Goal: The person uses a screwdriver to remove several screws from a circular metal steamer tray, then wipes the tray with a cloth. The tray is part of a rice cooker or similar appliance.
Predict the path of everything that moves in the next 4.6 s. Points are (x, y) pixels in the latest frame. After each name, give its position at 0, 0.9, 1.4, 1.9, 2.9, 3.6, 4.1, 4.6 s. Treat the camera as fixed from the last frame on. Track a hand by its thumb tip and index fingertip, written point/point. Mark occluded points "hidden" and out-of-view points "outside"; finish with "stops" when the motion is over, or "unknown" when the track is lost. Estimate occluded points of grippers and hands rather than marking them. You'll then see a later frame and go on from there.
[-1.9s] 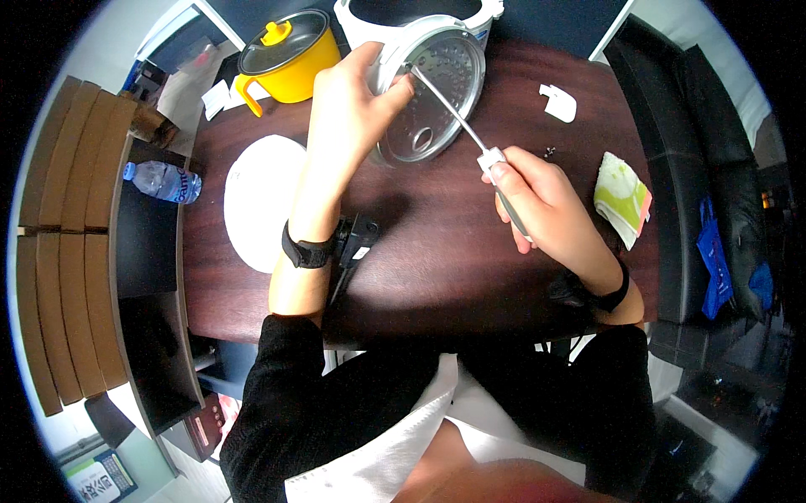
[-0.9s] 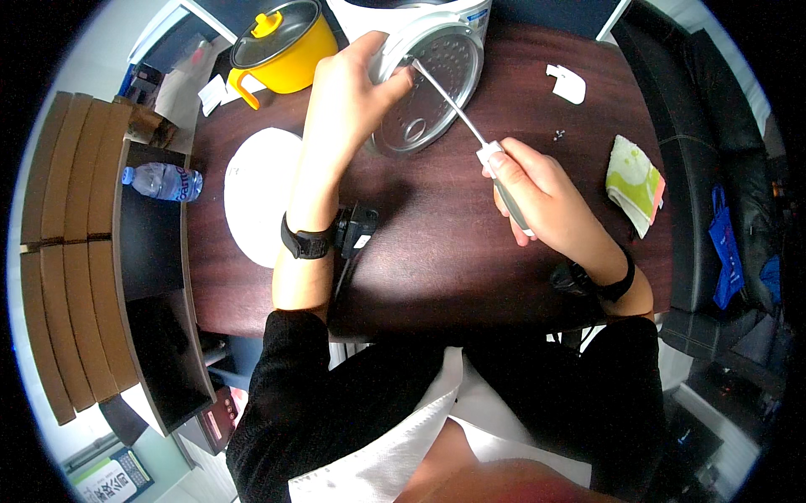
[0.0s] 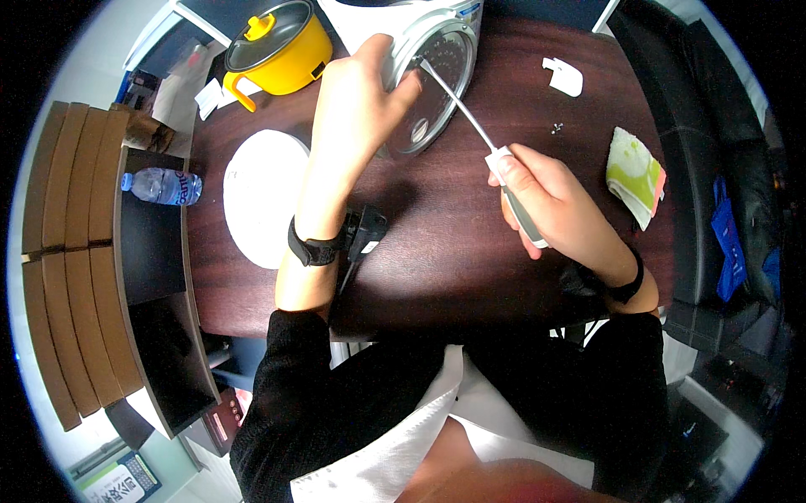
round metal steamer tray with white rim: (429, 86) (426, 83) (434, 80) (425, 85) (428, 61) (430, 59) (428, 83) (425, 95)
gray and white screwdriver: (496, 153) (495, 140) (493, 150) (513, 127) (498, 142) (489, 159) (536, 117) (517, 136)
left hand: (417, 76)/(390, 46) (395, 71)/(371, 49) (400, 65)/(376, 47) (408, 69)/(371, 57) (404, 57)/(369, 46) (407, 57)/(378, 42) (415, 74)/(382, 57) (409, 75)/(376, 56)
right hand: (501, 159)/(498, 187) (495, 157)/(501, 156) (498, 163)/(497, 186) (517, 151)/(522, 126) (496, 163)/(506, 170) (500, 164)/(490, 205) (538, 141)/(552, 123) (530, 142)/(532, 180)

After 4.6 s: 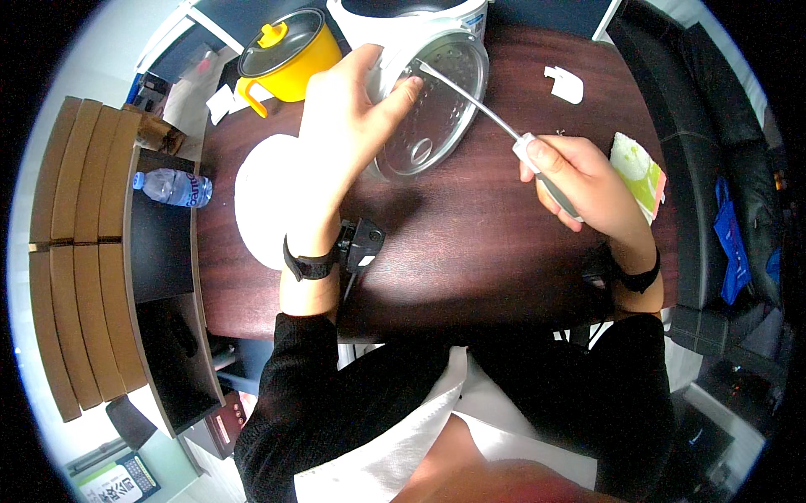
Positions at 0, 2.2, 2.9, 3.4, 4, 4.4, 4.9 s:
round metal steamer tray with white rim: (432, 101) (429, 111) (423, 105) (416, 113) (409, 113) stops
gray and white screwdriver: (519, 140) (540, 128) (497, 163) (498, 152) (494, 149) (505, 141) (484, 168)
left hand: (417, 82)/(385, 64) (429, 96)/(402, 82) (409, 86)/(383, 71) (406, 91)/(383, 71) (398, 96)/(374, 69) (398, 97)/(377, 76) (402, 93)/(376, 76)
right hand: (532, 144)/(534, 181) (542, 145)/(565, 139) (504, 156)/(504, 206) (501, 161)/(517, 191) (493, 160)/(505, 182) (507, 162)/(523, 160) (496, 158)/(491, 216)

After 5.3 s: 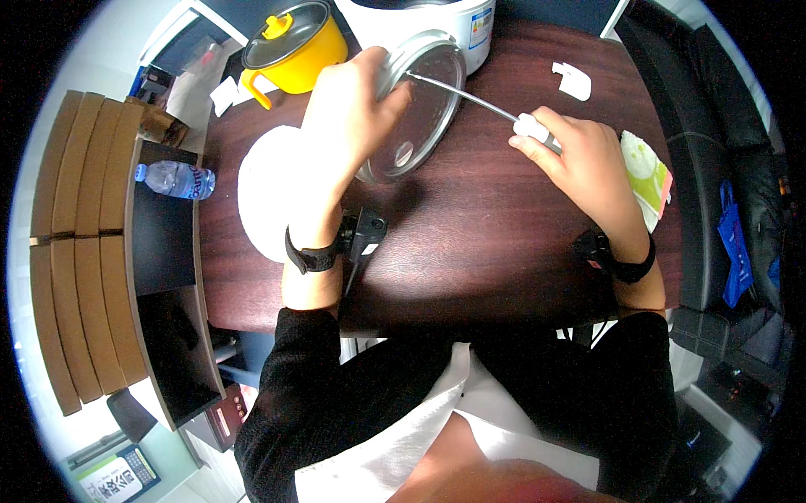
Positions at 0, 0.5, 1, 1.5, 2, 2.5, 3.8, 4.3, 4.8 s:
gray and white screwdriver: (518, 121) (498, 158) (531, 123) (503, 150) (504, 155) (522, 113) (506, 149) stops
right hand: (516, 139)/(539, 136) (514, 142)/(506, 205) (531, 143)/(556, 140) (514, 138)/(511, 194) (512, 145)/(513, 202) (522, 129)/(547, 126) (520, 137)/(518, 189) stops

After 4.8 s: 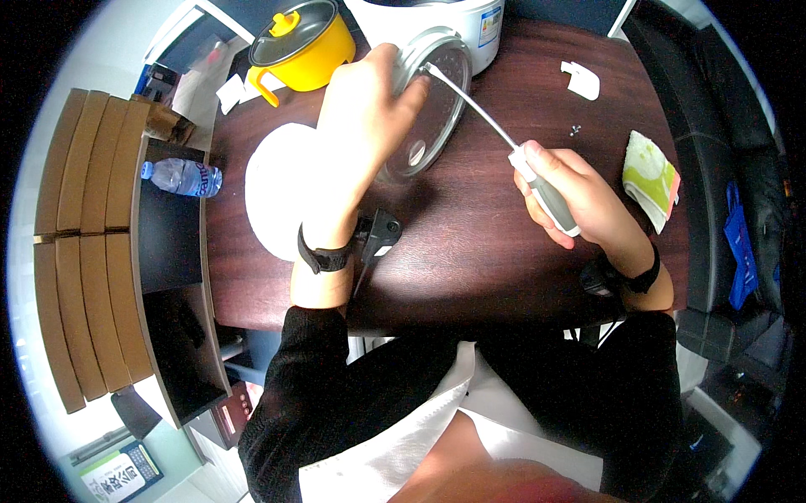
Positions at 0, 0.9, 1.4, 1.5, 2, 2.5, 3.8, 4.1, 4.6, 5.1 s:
gray and white screwdriver: (516, 151) (517, 152) (514, 152) (516, 142) (525, 142) (497, 146) (503, 151) (515, 134) (538, 116) (541, 97)
right hand: (529, 139)/(527, 192) (531, 140)/(526, 196) (525, 144)/(525, 200) (516, 153)/(528, 182) (541, 156)/(527, 176) (515, 168)/(486, 173) (523, 173)/(494, 177) (529, 163)/(520, 147) (585, 142)/(570, 109) (603, 117)/(592, 103)

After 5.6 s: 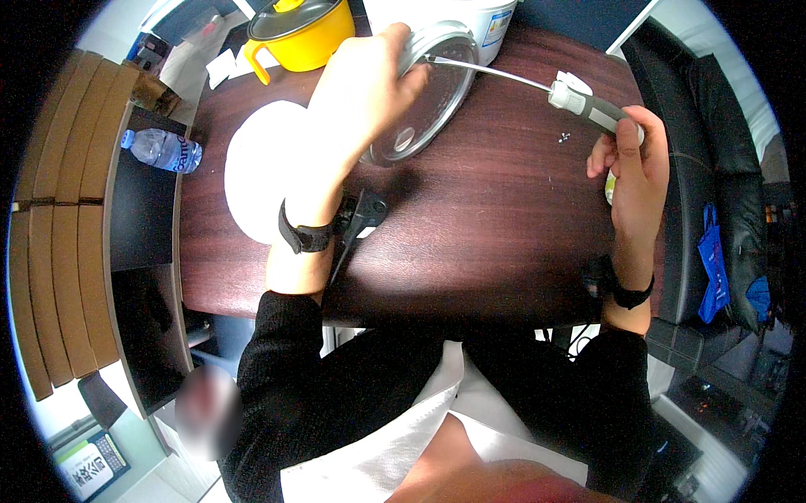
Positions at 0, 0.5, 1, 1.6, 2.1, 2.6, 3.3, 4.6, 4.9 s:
gray and white screwdriver: (550, 89) (544, 93) (537, 102) (535, 108) (533, 120) (525, 117) (529, 112) (521, 126) (545, 131)
small metal screw: hidden hidden hidden hidden hidden hidden (420, 51) (431, 52) (461, 70)
right hand: (624, 121)/(615, 104) (610, 140)/(626, 112) (589, 165)/(602, 147) (611, 155)/(602, 117) (626, 163)/(595, 120) (559, 163)/(573, 124) (558, 153)/(566, 121) (550, 161)/(539, 138) (572, 160)/(562, 142)

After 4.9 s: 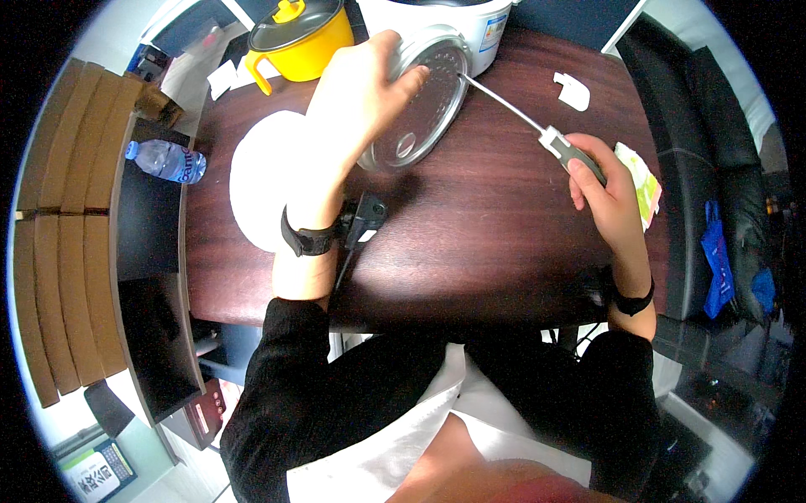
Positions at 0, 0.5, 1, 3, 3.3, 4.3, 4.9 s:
round metal steamer tray with white rim: (419, 99) (424, 103) (426, 103) (426, 105) (425, 105) (479, 111) (456, 134)
gray and white screwdriver: (545, 132) (590, 176) (580, 193) (577, 203) stops
small metal screw: (461, 75) (544, 137) (546, 148) (565, 138) (563, 138) hidden hidden
left hand: (421, 70)/(393, 52) (428, 69)/(399, 48) (428, 70)/(400, 48) (429, 71)/(398, 50) (427, 72)/(399, 46) (428, 91)/(412, 72) (450, 101)/(433, 77)
right hand: (573, 159)/(562, 142) (604, 194)/(603, 186) (589, 219)/(595, 197) (567, 142)/(575, 143) (563, 144)/(575, 150) (532, 107)/(538, 111) (523, 135)/(540, 113)

